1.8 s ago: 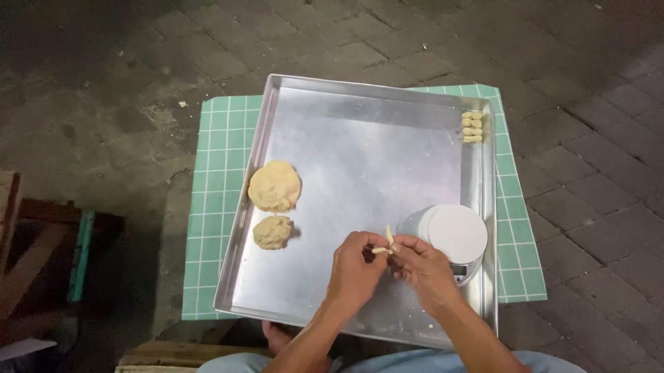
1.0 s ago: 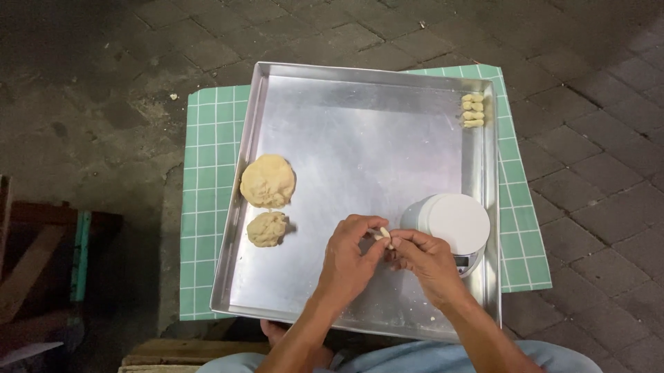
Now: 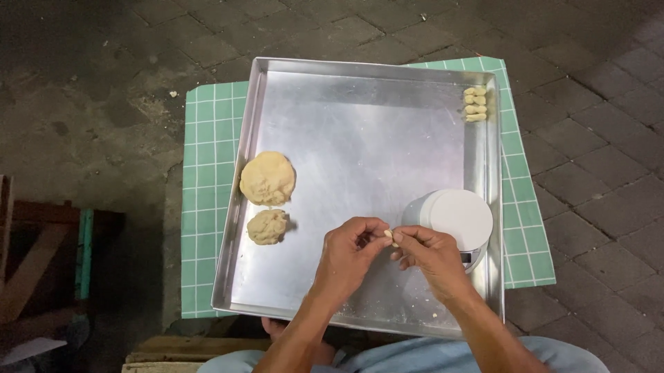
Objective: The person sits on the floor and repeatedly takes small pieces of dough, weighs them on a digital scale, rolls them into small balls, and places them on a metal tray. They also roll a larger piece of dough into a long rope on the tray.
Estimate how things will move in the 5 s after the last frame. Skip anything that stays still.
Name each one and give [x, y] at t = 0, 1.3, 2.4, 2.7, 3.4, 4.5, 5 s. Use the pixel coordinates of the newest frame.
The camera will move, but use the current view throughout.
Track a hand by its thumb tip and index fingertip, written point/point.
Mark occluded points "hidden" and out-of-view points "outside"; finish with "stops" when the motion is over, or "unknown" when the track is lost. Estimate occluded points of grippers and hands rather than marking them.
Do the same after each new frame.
small twisted dough piece: [389, 235] [389, 234] [392, 235] [392, 232] [394, 235] [481, 122] [476, 123]
left hand: [387, 240]/[387, 229] [383, 240]/[384, 229] [382, 233]/[386, 225] [382, 232]/[386, 225] [389, 236]/[390, 227] [480, 121]/[482, 120] [459, 119]/[466, 112]
right hand: [394, 234]/[390, 234] [397, 239]/[393, 229] [400, 239]/[396, 228] [409, 230]/[398, 221] [400, 235]/[394, 227] [403, 289]/[395, 272] [398, 289]/[397, 269]

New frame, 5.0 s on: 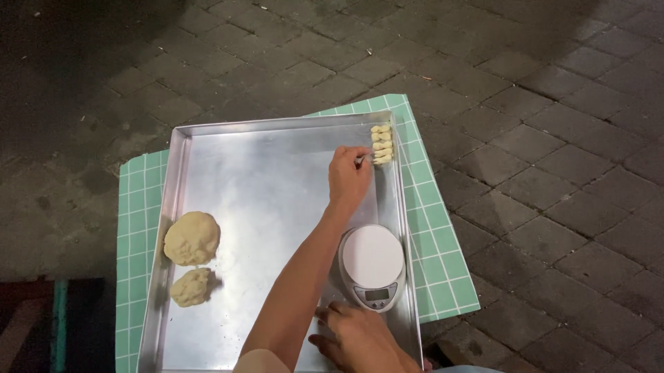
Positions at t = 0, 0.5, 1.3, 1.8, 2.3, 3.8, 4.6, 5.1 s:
smaller rough dough lump: [192, 287] [192, 287] [192, 287] [200, 285] [277, 291] [188, 278] [177, 285] [177, 285]
small dough piece: hidden hidden hidden hidden hidden [359, 261] [362, 258] [327, 278]
left hand: [364, 160]/[371, 152] [382, 163]/[388, 157] [211, 306]/[171, 283] [210, 294]/[191, 282] [283, 301]/[268, 285] [184, 289]/[169, 262] [240, 284]/[238, 261] [294, 308]/[294, 281]
right hand: [314, 340]/[318, 317] [317, 343]/[318, 321] [313, 337]/[309, 315] [286, 335]/[293, 309] [285, 303]/[287, 286] [360, 271]/[362, 257] [386, 260]/[375, 245] [326, 285]/[329, 273]

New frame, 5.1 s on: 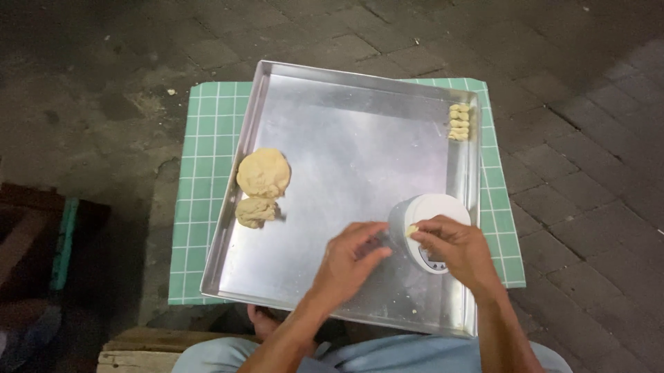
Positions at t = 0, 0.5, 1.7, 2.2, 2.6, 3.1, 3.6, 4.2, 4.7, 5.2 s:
small dough piece: [413, 230] [381, 246] [379, 246] [376, 251] [382, 247] [383, 247] [411, 234] [446, 218] [433, 224] hidden
left hand: [389, 249]/[389, 225] [377, 244]/[373, 238] [374, 244]/[382, 238] [371, 236]/[383, 252] [378, 246]/[371, 232] [384, 247]/[387, 256] [378, 246]/[386, 251] [359, 225]/[353, 213] [298, 198]/[300, 188] [304, 220]/[349, 211]
right hand: [414, 236]/[414, 227] [388, 249]/[385, 248] [377, 255]/[376, 237] [374, 258]/[374, 244] [381, 255]/[376, 242] [379, 253]/[378, 245] [374, 256]/[371, 238] [478, 226]/[463, 200] [426, 230]/[430, 218] [325, 285]/[329, 242]

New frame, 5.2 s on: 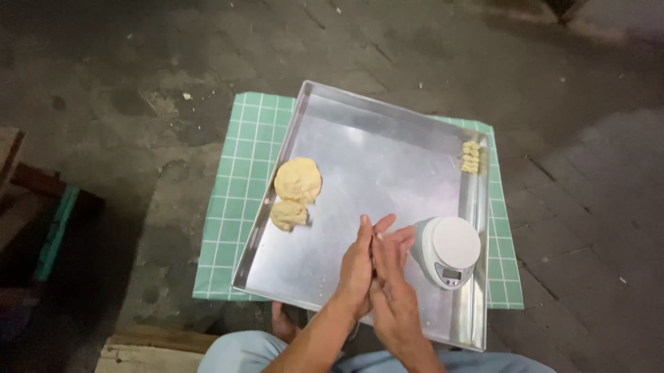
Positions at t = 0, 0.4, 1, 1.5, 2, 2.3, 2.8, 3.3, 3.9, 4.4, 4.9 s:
left hand: [362, 218]/[394, 217] [341, 341]/[349, 237] [372, 242]/[407, 225] [389, 253]/[405, 226] [385, 240]/[406, 234] [410, 273]/[423, 259] [388, 240]/[395, 234] [350, 211]/[355, 201] [321, 194]/[333, 184] stops
right hand: [373, 280]/[382, 241] [401, 265]/[422, 203] [404, 284]/[434, 245] [389, 274]/[408, 227] [394, 251]/[407, 221] [428, 248]/[442, 211] [386, 268]/[391, 248] [375, 260]/[378, 226] [343, 166]/[358, 139] [362, 276]/[370, 241] [336, 183]/[347, 157]

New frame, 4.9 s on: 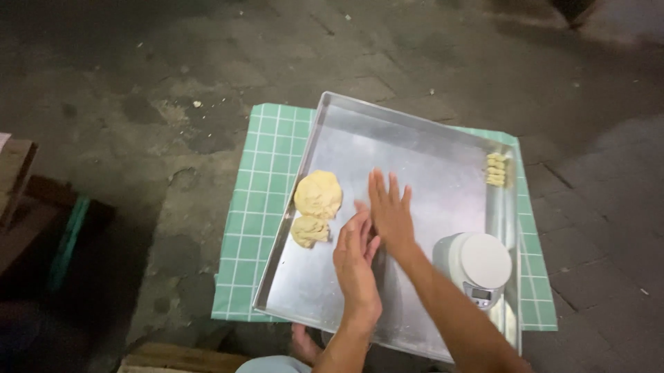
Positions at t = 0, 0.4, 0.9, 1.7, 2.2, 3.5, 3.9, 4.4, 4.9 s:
left hand: [353, 223]/[366, 211] [351, 222]/[362, 207] [338, 219]/[358, 205] [318, 217]/[340, 206] [311, 216]/[334, 205] [304, 219]/[329, 205] [308, 216]/[331, 205] [347, 223]/[345, 201] [324, 206]/[343, 201]
right hand: [357, 200]/[371, 174] [351, 182]/[367, 152] [351, 194]/[362, 166] [355, 219]/[367, 185] [370, 288]/[372, 250] [359, 269]/[363, 231] [345, 202]/[357, 170] [387, 289]/[381, 252] [356, 201]/[361, 187]

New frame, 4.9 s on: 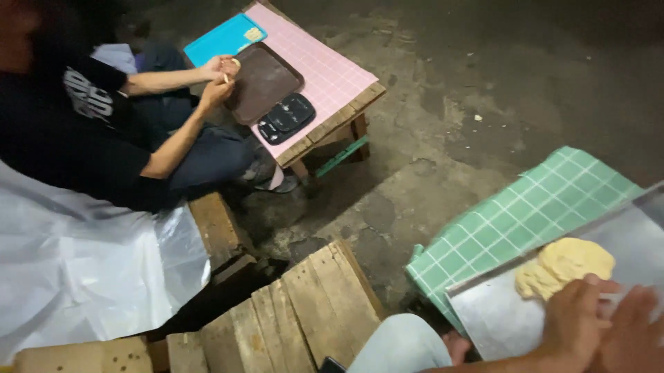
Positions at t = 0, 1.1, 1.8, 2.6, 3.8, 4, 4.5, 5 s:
left hand: [588, 273]/[617, 287] outside outside outside outside outside outside outside
right hand: [617, 301]/[639, 294] outside outside outside outside outside outside outside

